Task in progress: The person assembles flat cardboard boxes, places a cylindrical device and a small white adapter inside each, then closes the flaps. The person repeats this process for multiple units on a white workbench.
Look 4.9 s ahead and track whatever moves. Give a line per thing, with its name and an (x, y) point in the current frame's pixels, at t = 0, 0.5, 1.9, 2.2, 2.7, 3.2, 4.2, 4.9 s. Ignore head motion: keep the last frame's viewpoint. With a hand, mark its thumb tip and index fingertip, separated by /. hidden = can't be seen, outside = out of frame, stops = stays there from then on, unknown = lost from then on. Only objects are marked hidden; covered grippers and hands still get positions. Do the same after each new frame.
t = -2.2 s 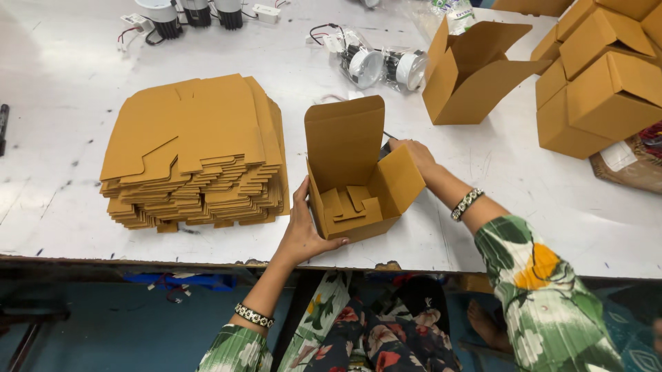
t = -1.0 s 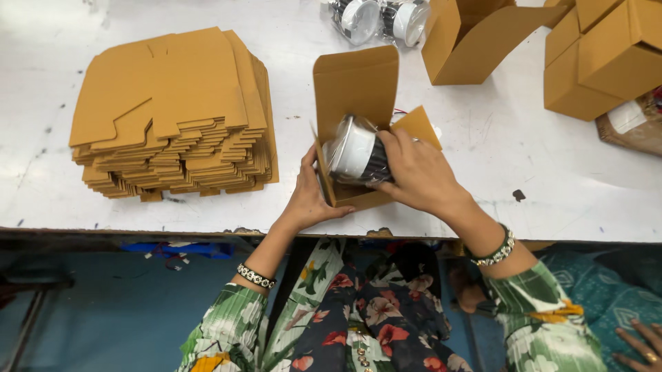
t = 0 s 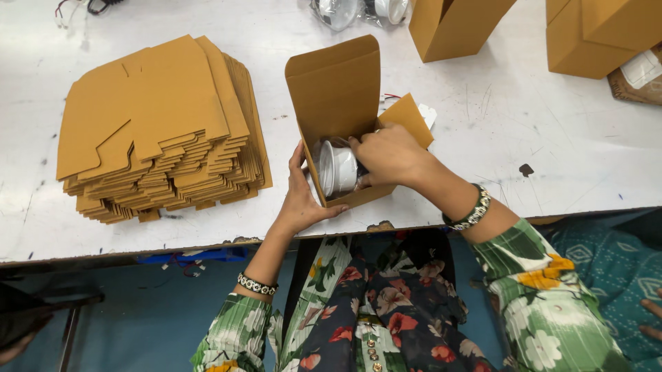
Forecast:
brown cardboard box: (346, 150) (346, 150) (343, 137) (342, 134) (340, 136) (341, 134) (339, 132) (331, 139)
bagged black and white cylindrical light: (339, 168) (337, 171) (326, 155) (325, 152) (316, 156) (313, 156) (324, 159) (303, 153)
small white wired adapter: (426, 116) (426, 116) (449, 123) (430, 107) (378, 104) (349, 128) (358, 132) hidden
left hand: (347, 210)/(298, 142) (350, 209)/(298, 142) (361, 196)/(358, 164) (363, 193)/(358, 162) (359, 194)/(357, 158) (358, 194)/(354, 162) (365, 177)/(357, 137) (352, 173)/(348, 165)
right hand: (361, 190)/(354, 139) (360, 193)/(364, 165) (448, 117)/(469, 103) (425, 116)/(475, 95) (399, 88)/(397, 72) (351, 129)/(346, 105) (421, 82)/(416, 77) (351, 129)/(347, 117)

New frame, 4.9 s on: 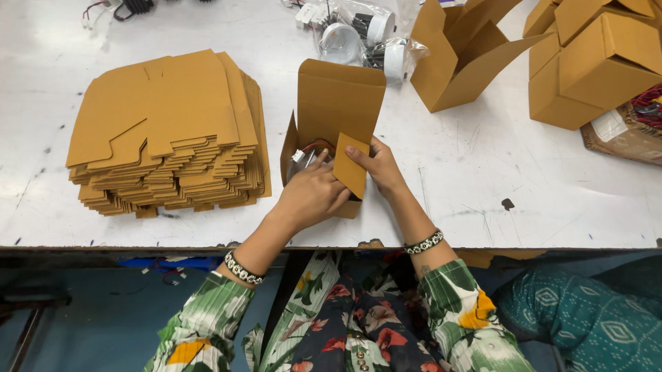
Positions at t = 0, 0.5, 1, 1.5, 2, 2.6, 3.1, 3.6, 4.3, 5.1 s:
brown cardboard box: (331, 155) (338, 161) (335, 168) (324, 175) (329, 179) (328, 199) (324, 199) (326, 199) (334, 184) (352, 175)
bagged black and white cylindrical light: (307, 161) (326, 176) (326, 190) (314, 212) (314, 212) (314, 212) hidden hidden hidden hidden
left hand: (348, 189)/(346, 181) (310, 168)/(305, 152) (322, 152)/(316, 145) (263, 129)/(261, 114) (329, 159)/(310, 135) (313, 163)/(316, 160) (316, 221)/(321, 182) (324, 219)/(324, 185) (331, 233)/(328, 210) (320, 223)/(319, 211)
right hand: (350, 147)/(348, 137) (344, 152)/(344, 137) (341, 151)/(343, 132) (343, 152)/(344, 134) (347, 157)/(349, 134) (365, 159)/(361, 159) (353, 231)/(349, 174) (351, 219)/(346, 188) (348, 230)/(353, 216) (356, 232)/(358, 184)

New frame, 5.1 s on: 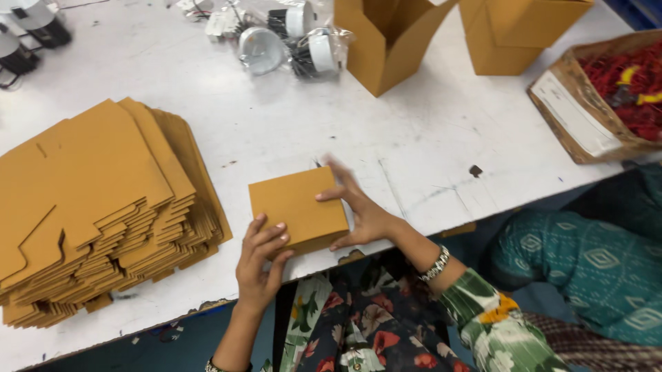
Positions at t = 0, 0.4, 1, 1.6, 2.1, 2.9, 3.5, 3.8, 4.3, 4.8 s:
brown cardboard box: (299, 210) (420, 140) outside outside outside stops
brown cardboard box: (385, 43) (385, 43) (385, 43) (385, 43) (404, 42) (383, 134) (351, 193) (328, 206) (320, 205) (306, 192)
left hand: (290, 251)/(284, 239) (344, 227)/(314, 199) (398, 236)/(402, 209) (399, 242)/(399, 208) (392, 252)/(402, 205) (359, 186)/(328, 165) (332, 237)/(287, 184) (278, 237)/(272, 210) (286, 282)/(261, 223) (312, 261)/(244, 207)
right hand: (329, 250)/(318, 201) (408, 181)/(436, 143) outside outside (375, 56)/outside (435, 122)/(430, 123) (407, 171)/(403, 178) (388, 189)/(389, 200) (375, 199)/(374, 191) (349, 110)/(347, 90)

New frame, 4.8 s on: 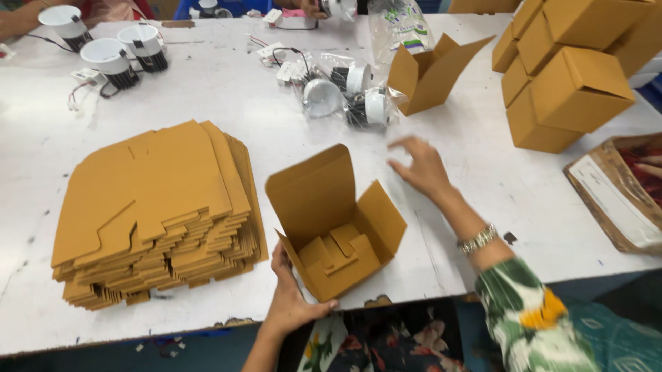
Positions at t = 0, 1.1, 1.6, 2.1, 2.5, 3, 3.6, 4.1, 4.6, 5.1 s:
brown cardboard box: (336, 236) (331, 234) (332, 232) (325, 232) (326, 231) (323, 230) (331, 230) (337, 234) (341, 231) (353, 227)
bagged black and white cylindrical light: (369, 109) (404, 155) (484, 78) (458, 128) (420, 208) (418, 212) (417, 204) (426, 202) (339, 256) (362, 227)
left hand: (334, 305)/(280, 240) (333, 298)/(283, 237) (333, 297)/(282, 236) (329, 297)/(280, 237) (330, 297)/(280, 237) (330, 297)/(279, 237) (333, 296)/(283, 236) (336, 301)/(288, 236) (336, 304)/(286, 235) (351, 296)/(299, 230)
right hand: (389, 167)/(389, 150) (424, 126)/(413, 126) (523, 77)/(489, 56) (508, 123)/(478, 115) (451, 195)/(439, 190) (422, 240)/(445, 166) (421, 234)/(428, 185) (419, 246)/(435, 176) (366, 282)/(366, 235) (375, 261)/(365, 219)

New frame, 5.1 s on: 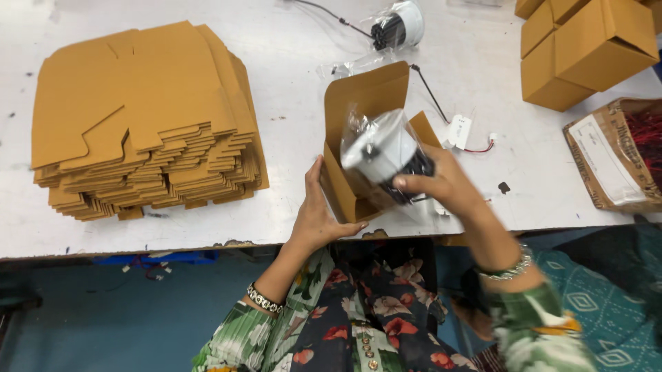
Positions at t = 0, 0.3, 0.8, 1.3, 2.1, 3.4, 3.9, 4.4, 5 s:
brown cardboard box: (370, 160) (370, 157) (378, 159) (377, 160) (371, 154) (383, 147) (370, 146) (371, 147) (375, 149)
bagged black and white cylindrical light: (388, 155) (374, 167) (376, 179) (376, 187) (363, 185) (381, 183) (376, 176) (364, 177) (367, 176)
small white wired adapter: (442, 207) (442, 207) (442, 207) (442, 207) (442, 207) (463, 189) (504, 189) (394, 137) (376, 159)
left hand: (365, 226)/(316, 157) (367, 226)/(322, 158) (368, 228)/(328, 159) (368, 230)/(328, 157) (363, 223)/(323, 152) (418, 247)/(421, 188) (383, 198)/(393, 172) (387, 198)/(392, 177) (384, 203)/(386, 190)
right hand: (402, 188)/(391, 147) (389, 200)/(385, 135) (399, 208)/(394, 155) (397, 208)/(380, 154) (379, 208)/(392, 182) (455, 182)/(474, 171) (486, 188)/(518, 168) (400, 151)/(389, 114) (387, 154)/(380, 144)

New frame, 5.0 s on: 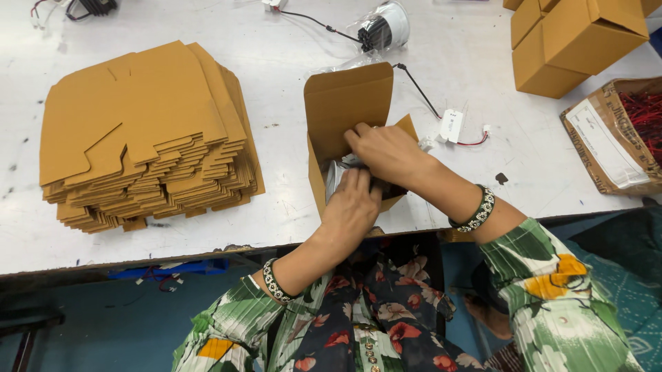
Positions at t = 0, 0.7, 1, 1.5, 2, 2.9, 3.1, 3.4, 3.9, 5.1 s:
brown cardboard box: (354, 150) (352, 147) (350, 149) (351, 149) (349, 149) (350, 155) (350, 157) (348, 159) (346, 166) (345, 167)
bagged black and white cylindrical light: (346, 176) (340, 176) (353, 181) (360, 179) (330, 184) (330, 184) (330, 184) (330, 184) (330, 184) hidden
small white wired adapter: (354, 159) (360, 161) (364, 161) (364, 161) (364, 161) (369, 168) (370, 169) (365, 164) (374, 185) (363, 179)
left hand: (366, 202)/(368, 189) (359, 200)/(360, 192) (359, 210)/(358, 181) (350, 202)/(352, 177) (400, 180)/(399, 165) (392, 189)/(387, 173) (393, 200)/(386, 195) (391, 195)/(381, 188) (367, 162)/(361, 161) (362, 199)/(364, 193)
right hand: (366, 153)/(359, 144) (358, 158)/(351, 156) (421, 122)/(415, 113) (392, 152)/(394, 146) (426, 160)/(422, 148) (417, 139)/(388, 125) (412, 144)/(385, 128) (408, 151)/(382, 132) (430, 171)/(430, 162) (384, 207)/(376, 208)

